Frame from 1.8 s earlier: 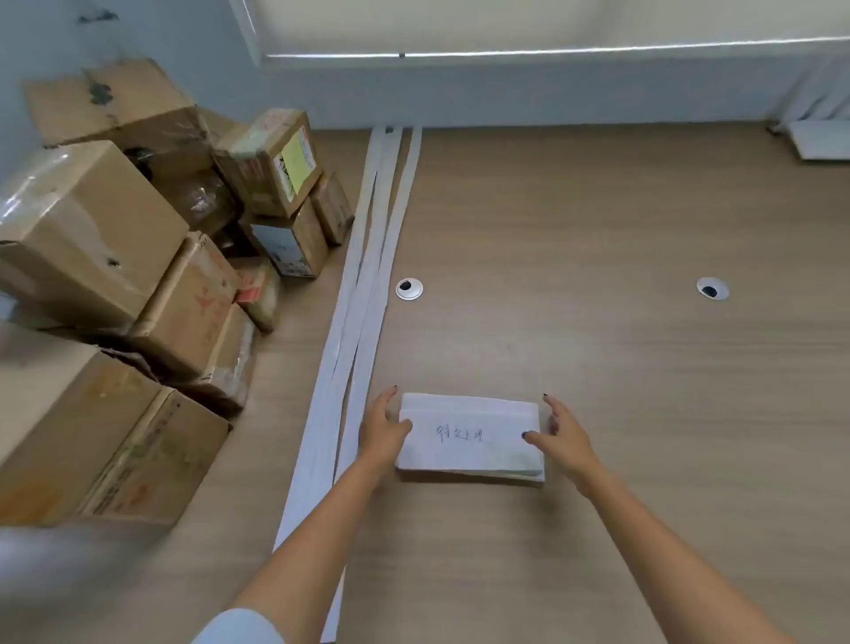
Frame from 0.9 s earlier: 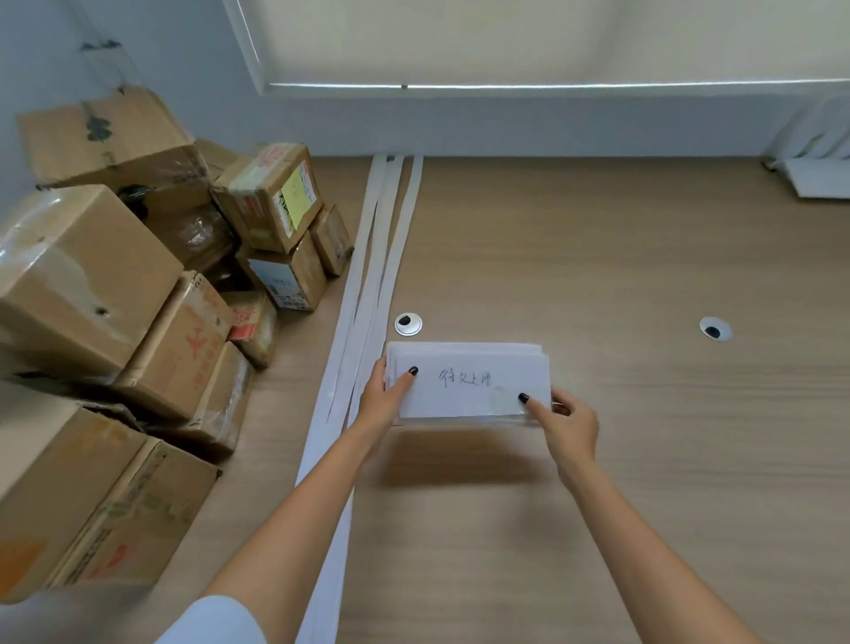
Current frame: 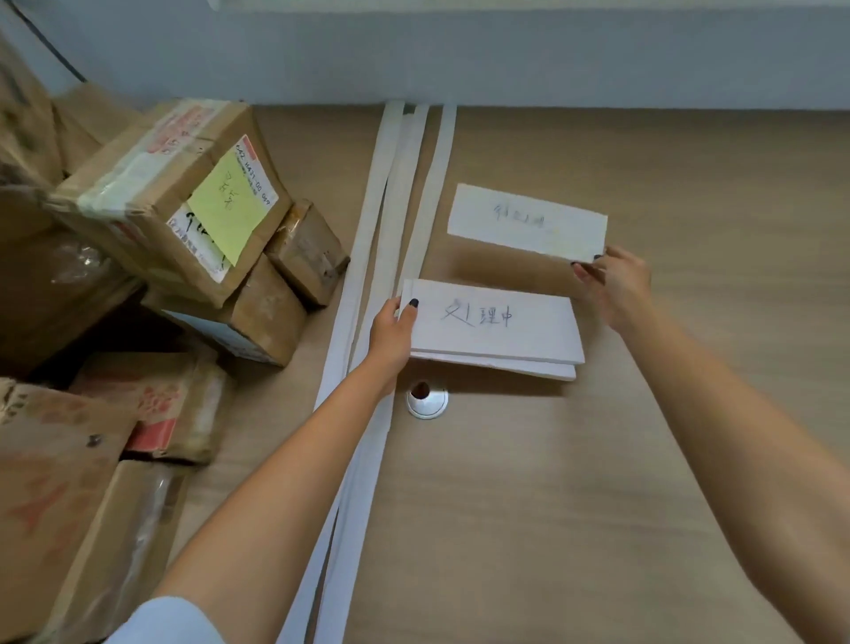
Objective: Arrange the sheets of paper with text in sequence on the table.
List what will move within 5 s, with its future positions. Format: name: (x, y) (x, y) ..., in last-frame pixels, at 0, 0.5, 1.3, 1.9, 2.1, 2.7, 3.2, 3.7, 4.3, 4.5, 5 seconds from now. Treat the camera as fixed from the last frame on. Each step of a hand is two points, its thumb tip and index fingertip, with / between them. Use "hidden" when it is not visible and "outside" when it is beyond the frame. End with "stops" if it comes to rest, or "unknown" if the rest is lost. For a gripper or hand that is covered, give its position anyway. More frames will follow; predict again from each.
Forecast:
white paper sign reading 待处理: (527, 223) (509, 189) stops
white paper sign reading 处理中: (491, 320) (512, 289) (706, 410) outside outside outside (710, 217) (698, 213) stops
white paper sign reading 已完成: hidden hidden hidden hidden hidden (820, 414) (694, 320) (725, 297) outside outside outside
left hand: (413, 302)/(412, 298) (433, 263)/(438, 265) (587, 405)/(599, 406) outside outside (788, 405)/(777, 385) (649, 312)/(658, 310) (671, 295)/(690, 296) outside outside outside
right hand: (591, 268)/(592, 253) (566, 193)/(582, 185) outside outside outside outside (783, 232)/(800, 230) (827, 233)/(819, 240) outside outside outside

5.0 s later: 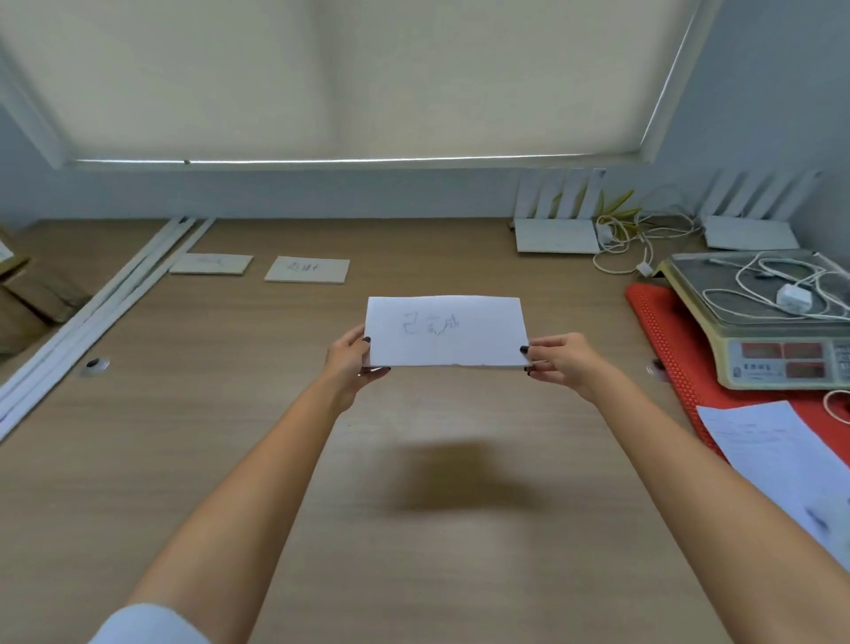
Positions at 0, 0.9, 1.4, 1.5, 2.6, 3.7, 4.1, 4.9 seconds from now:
white paper sign reading 已完成: (446, 331) (438, 331) (433, 295) (433, 291) (422, 273) stops
white paper sign reading 异常: hidden (462, 369) (411, 351) (410, 343) (433, 332) (562, 331) (565, 331) (533, 283)
left hand: (367, 350)/(377, 325) (362, 355)/(365, 334) (361, 352)/(364, 339) (359, 344)/(363, 333) (376, 331)/(380, 317) (519, 357)/(510, 337) (518, 342)/(518, 328) (496, 289)/(491, 277)
right hand: (522, 357)/(522, 351) (507, 338)/(509, 335) (476, 303)/(479, 303) (471, 297)/(474, 296) (480, 306)/(478, 315) (656, 340)/(652, 332) (651, 344)/(644, 330) (591, 294)/(583, 279)

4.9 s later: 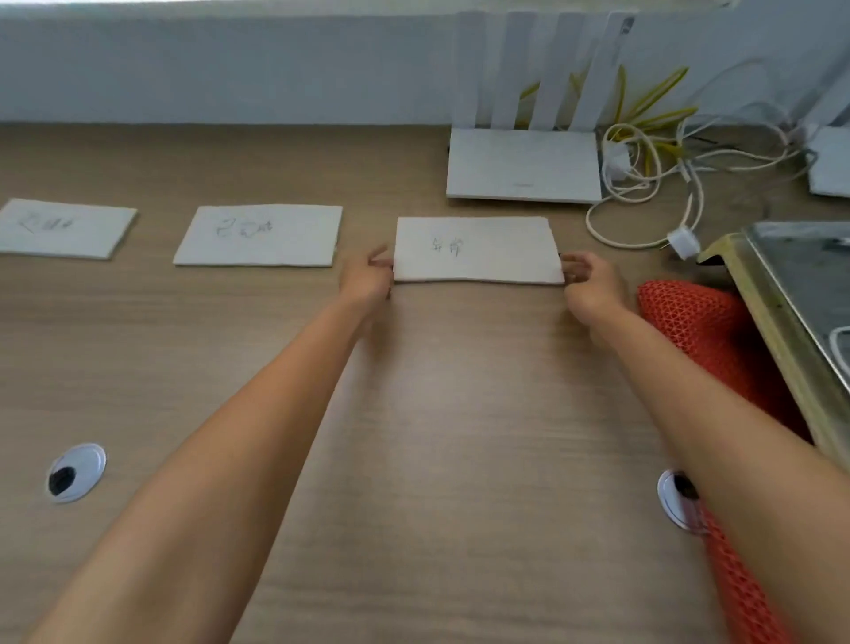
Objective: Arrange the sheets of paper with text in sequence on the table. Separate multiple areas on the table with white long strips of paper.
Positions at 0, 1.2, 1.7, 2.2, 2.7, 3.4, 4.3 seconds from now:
white paper sign reading 异常: (478, 250) (494, 234) stops
left hand: (382, 279)/(382, 249) outside unknown

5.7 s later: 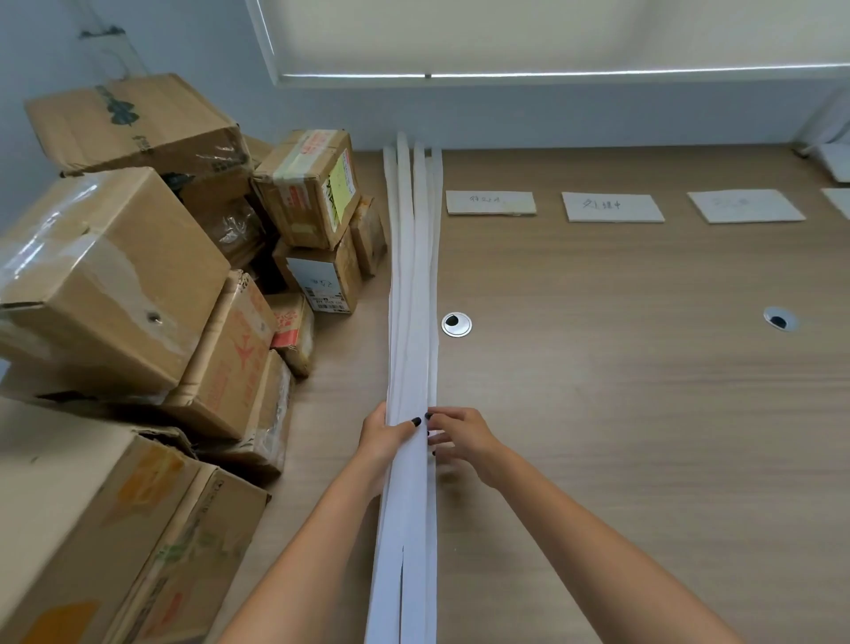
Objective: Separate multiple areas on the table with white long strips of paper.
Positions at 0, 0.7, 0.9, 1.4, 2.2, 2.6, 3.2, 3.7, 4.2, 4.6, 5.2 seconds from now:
long white paper strip: hidden (561, 407) (605, 403) (615, 398) (609, 383) (606, 376) stops
long white paper strip: hidden hidden hidden hidden hidden (787, 405) (814, 416) (798, 394) (783, 373) stops
long white paper strip: hidden hidden hidden hidden hidden hidden (774, 377) (819, 385) outside outside outside
long white paper strip: (410, 405) (487, 378) (521, 375) (558, 374) (675, 387) (825, 388) (842, 387) outside outside outside outside
left hand: (420, 421)/(414, 407) (508, 415)/(508, 397) (547, 407)/(547, 391) (589, 402)/(586, 387) (721, 414)/(697, 400) outside outside outside outside outside outside
right hand: (430, 422)/(419, 415) (578, 422)/(562, 412) (628, 426)/(612, 419) (643, 417)/(629, 418) (729, 438)/(722, 444) outside outside outside outside outside outside

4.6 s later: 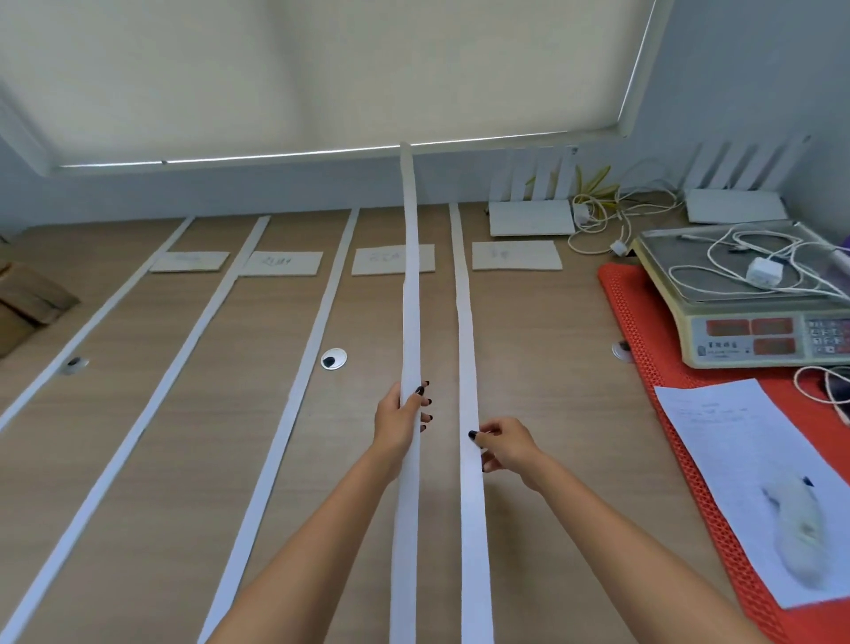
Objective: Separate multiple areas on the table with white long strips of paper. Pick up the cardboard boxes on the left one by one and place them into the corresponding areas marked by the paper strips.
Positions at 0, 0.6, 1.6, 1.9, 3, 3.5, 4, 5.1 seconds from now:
long white paper strip: (469, 425) (453, 407) stops
long white paper strip: (410, 388) (549, 397) (624, 430) (556, 279) stops
left hand: (416, 389)/(425, 383) (574, 409)/(573, 400) (631, 424)/(626, 404) (610, 404)/(605, 382) (99, 369)/(119, 340) outside outside outside
right hand: (473, 433)/(474, 439) (557, 383)/(554, 369) (648, 434)/(648, 421) (642, 422)/(645, 405) (129, 380)/(156, 345) outside/(15, 347) outside outside

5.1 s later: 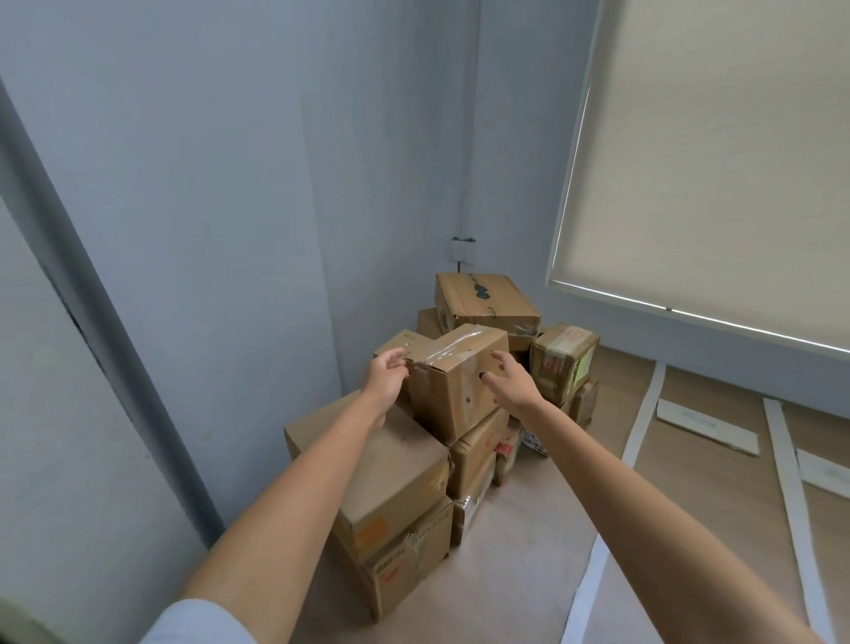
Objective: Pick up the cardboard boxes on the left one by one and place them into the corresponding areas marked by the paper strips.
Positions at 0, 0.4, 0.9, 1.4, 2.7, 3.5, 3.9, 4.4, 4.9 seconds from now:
taped cardboard box with yellow sticky note: (458, 378) (464, 383) (516, 375) (643, 432) (771, 517) outside outside outside outside
left hand: (403, 370)/(405, 351) (424, 360)/(439, 365) (483, 354)/(501, 362) (633, 415)/(580, 401) (750, 495)/(726, 460) outside outside outside outside
right hand: (482, 373)/(492, 348) (495, 364)/(507, 361) (533, 363)/(541, 359) (720, 441)/(718, 412) (845, 544)/outside outside unknown

